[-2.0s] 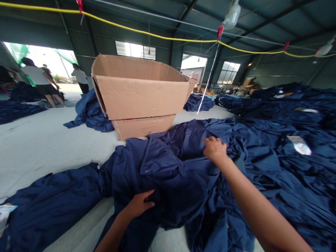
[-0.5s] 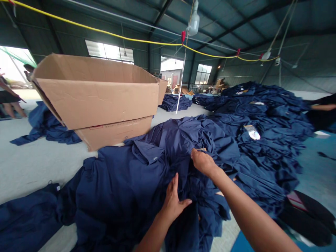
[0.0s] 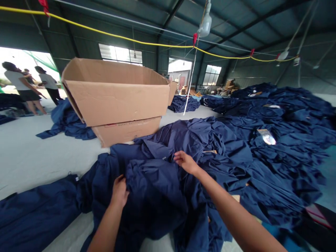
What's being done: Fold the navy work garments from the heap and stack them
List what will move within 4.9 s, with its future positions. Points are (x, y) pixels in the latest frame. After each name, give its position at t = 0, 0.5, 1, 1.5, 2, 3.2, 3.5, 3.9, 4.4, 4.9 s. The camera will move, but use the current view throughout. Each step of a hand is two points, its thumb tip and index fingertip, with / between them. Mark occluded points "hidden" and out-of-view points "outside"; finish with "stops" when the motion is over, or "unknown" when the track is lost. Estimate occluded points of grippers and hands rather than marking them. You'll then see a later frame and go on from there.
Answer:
navy work garment with hang tag: (144, 193) (144, 195) (147, 191) (143, 198) (140, 197) (139, 198) (144, 197) (143, 202) (143, 204) (139, 207)
right hand: (175, 163)/(172, 156) (175, 164)/(172, 163) (176, 201)/(167, 182) (170, 189)/(167, 186) (147, 165)/(146, 151) (132, 171)/(131, 167) unknown

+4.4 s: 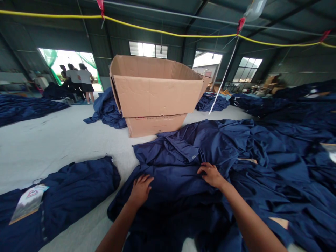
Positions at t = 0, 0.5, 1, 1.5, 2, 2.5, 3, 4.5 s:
navy work garment with hang tag: (168, 196) (163, 198) (163, 196) (163, 198) (165, 203) (172, 207) (169, 210) (165, 199)
left hand: (146, 189)/(153, 180) (147, 192)/(145, 179) (156, 199)/(154, 184) (145, 230)/(147, 207) outside/(132, 237) (149, 241)/(152, 216) unknown
right hand: (204, 175)/(197, 174) (189, 178)/(185, 172) (179, 194)/(175, 180) (171, 228)/(163, 210) outside/(164, 240) (191, 222)/(182, 217) (192, 215)/(188, 221) (207, 199)/(202, 186)

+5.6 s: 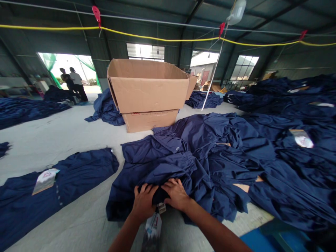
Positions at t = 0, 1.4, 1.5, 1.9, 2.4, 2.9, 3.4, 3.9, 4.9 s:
navy work garment with hang tag: (155, 178) (156, 181) (156, 180) (155, 178) (153, 179) (150, 184) (147, 179) (149, 165) (152, 157)
left hand: (152, 203)/(159, 189) (135, 194)/(141, 190) (133, 196)/(139, 192) (152, 192)/(156, 184) (151, 188)/(153, 178) (145, 208)/(148, 189) (146, 177)/(149, 168) (142, 162)/(144, 155) (140, 145)/(142, 144)
right hand: (165, 200)/(161, 189) (186, 179)/(180, 178) (187, 180)/(180, 178) (168, 184)/(162, 178) (157, 182)/(154, 174) (155, 199)/(153, 185) (162, 173)/(157, 163) (169, 143)/(165, 144) (164, 136)/(166, 137)

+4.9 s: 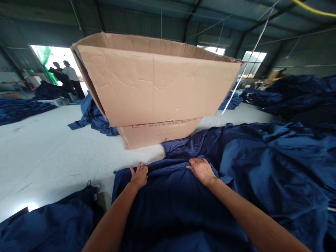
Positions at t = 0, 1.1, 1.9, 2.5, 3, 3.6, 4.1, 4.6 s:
navy work garment with hang tag: (168, 206) outside outside hidden outside outside outside outside
left hand: (145, 176)/(148, 173) outside unknown
right hand: (187, 166)/(189, 165) outside outside unknown

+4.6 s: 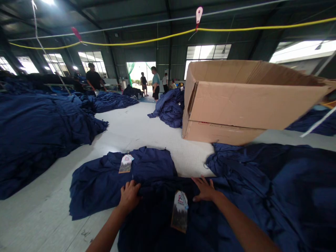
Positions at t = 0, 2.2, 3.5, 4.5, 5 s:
navy work garment with hang tag: (171, 213) (168, 157) stops
navy work garment: (247, 172) (247, 172) (255, 196) (231, 196) (220, 196)
left hand: (138, 197)/(140, 187) (181, 187)/(184, 181) (271, 197)/(278, 198) (229, 217)/(226, 195) (198, 181)/(202, 178)
right hand: (195, 201)/(192, 179) (201, 189)/(200, 176) (330, 222)/(313, 215) (290, 225)/(291, 200) (266, 207)/(256, 190)

